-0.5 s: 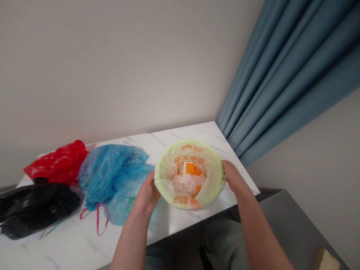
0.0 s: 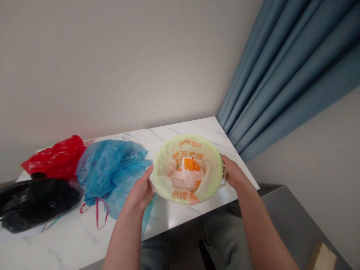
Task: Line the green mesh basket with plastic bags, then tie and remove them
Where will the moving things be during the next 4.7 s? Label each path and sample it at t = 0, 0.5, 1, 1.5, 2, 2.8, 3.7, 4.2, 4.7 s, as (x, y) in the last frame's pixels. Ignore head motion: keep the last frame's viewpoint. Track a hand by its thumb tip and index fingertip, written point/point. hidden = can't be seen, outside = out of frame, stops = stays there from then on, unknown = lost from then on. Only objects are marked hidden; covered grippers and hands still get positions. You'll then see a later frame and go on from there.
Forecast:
white plastic bag with orange print: (187, 171) (188, 174) (188, 175) (187, 172) (187, 172) (184, 172) (181, 177) stops
green mesh basket: (187, 171) (189, 173) (188, 175) (189, 171) (189, 171) (184, 171) (181, 175) (180, 175) (177, 177)
left hand: (156, 166)/(162, 166) (156, 171)/(160, 171) (160, 169)/(157, 170) (144, 173)/(146, 164) (157, 179)/(160, 177) (155, 178)/(155, 172) (143, 176)/(136, 159) (148, 179)/(153, 177) (147, 177)/(139, 184)
right hand: (218, 154)/(212, 158) (219, 153)/(218, 155) (220, 160)/(217, 148) (230, 152)/(225, 153) (222, 151)/(214, 155) (219, 154)/(220, 155) (218, 157)/(218, 164) (212, 160)/(212, 163) (212, 159)/(212, 162)

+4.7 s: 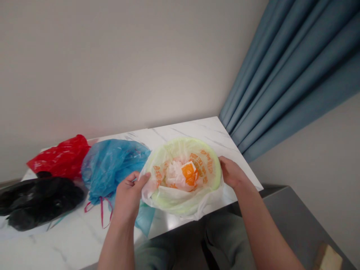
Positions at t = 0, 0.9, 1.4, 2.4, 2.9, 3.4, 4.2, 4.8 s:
white plastic bag with orange print: (182, 177) (186, 181) (185, 178) (186, 185) (186, 181) (181, 178) (181, 168) (182, 160)
green mesh basket: (184, 176) (185, 180) (185, 162) stops
left hand: (152, 176)/(144, 183) (165, 194)/(166, 204) (139, 170)/(142, 183) (154, 181)/(153, 182) (137, 170)/(138, 166) (137, 173)/(132, 152) (142, 173)/(135, 158) (101, 163)/(114, 164)
right hand: (217, 158)/(216, 162) (211, 158)/(211, 147) (239, 168)/(230, 169) (221, 156)/(217, 161) (242, 149)/(240, 145) (226, 147)/(236, 136) (223, 146)/(220, 144) (251, 140)/(247, 136)

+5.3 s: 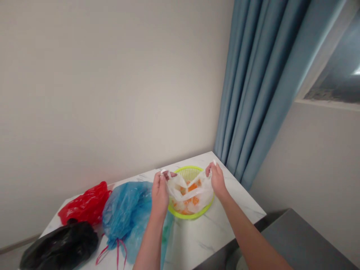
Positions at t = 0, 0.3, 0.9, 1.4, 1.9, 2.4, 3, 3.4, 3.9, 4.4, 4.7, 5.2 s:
white plastic bag with orange print: (190, 194) (195, 196) (197, 198) (193, 199) (192, 199) (194, 199) (190, 200) (193, 200) (192, 200) (191, 200) (189, 196) (191, 196)
left hand: (164, 177)/(169, 176) (188, 181)/(192, 178) (193, 188)/(197, 177) (190, 185)/(187, 177) (188, 183)/(185, 181) (192, 187)/(189, 181) (186, 185)/(181, 187) (187, 186)/(189, 183) (191, 187)/(194, 188) (186, 188)/(187, 185) (174, 185)/(169, 186) (183, 184)/(180, 182)
right hand: (212, 163)/(210, 168) (197, 175)/(197, 181) (195, 182)/(193, 183) (190, 184)/(188, 189) (190, 182)/(191, 187) (193, 181)/(194, 178) (191, 194)/(195, 192) (194, 189)/(195, 190) (197, 184)/(193, 188) (189, 187)/(188, 188) (204, 175)/(202, 180) (203, 174)/(201, 177)

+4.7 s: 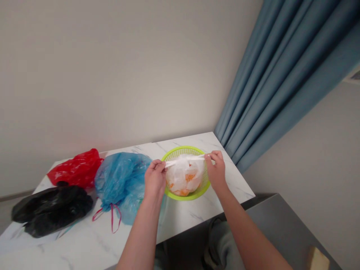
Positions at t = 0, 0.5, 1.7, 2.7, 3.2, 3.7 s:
white plastic bag with orange print: (185, 175) (188, 176) hidden outside (54, 261) (69, 262)
left hand: (170, 163)/(164, 163) (181, 163)/(178, 161) unknown
right hand: (205, 157)/(202, 161) (204, 155)/(202, 159) (241, 237)/(237, 242) (243, 263)/(254, 236) (244, 256)/(255, 233) (236, 241)/(247, 223)

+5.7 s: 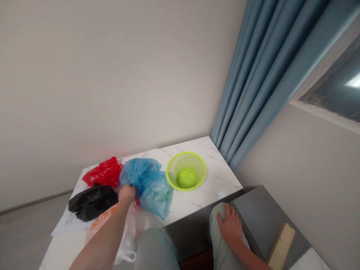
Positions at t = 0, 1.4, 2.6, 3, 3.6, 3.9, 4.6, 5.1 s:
blue drawstring plastic bag: (138, 173) outside outside outside (201, 251) (218, 254) (207, 251) (201, 201)
left hand: (135, 179)/(133, 180) outside outside/(172, 262) outside outside/(134, 258) outside (154, 261)/(162, 241) (123, 229)/(140, 217)
right hand: (221, 214)/(226, 205) outside (251, 263)/(243, 247) outside (265, 236)/(257, 226) (268, 228)/(259, 225) outside/(241, 254) (248, 181)/(247, 182)

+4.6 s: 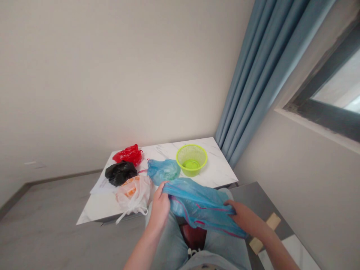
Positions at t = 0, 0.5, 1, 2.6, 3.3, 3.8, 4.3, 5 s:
green mesh basket: (191, 160) (191, 160) (191, 160) (191, 160) (191, 160) (191, 160) (191, 162) (192, 167)
blue drawstring plastic bag: (201, 205) (199, 166) (189, 153) (196, 162) (190, 160) (189, 162) (189, 164) (190, 165)
left hand: (168, 190)/(173, 183) (163, 152)/(170, 148) (167, 152)/(168, 146) unknown
right hand: (232, 213)/(223, 205) (230, 153)/(230, 155) (212, 146)/(211, 145) (207, 149)/(206, 150) (204, 149)/(205, 150) (204, 148)/(203, 148) (202, 147)/(201, 151) (203, 153)/(202, 155)

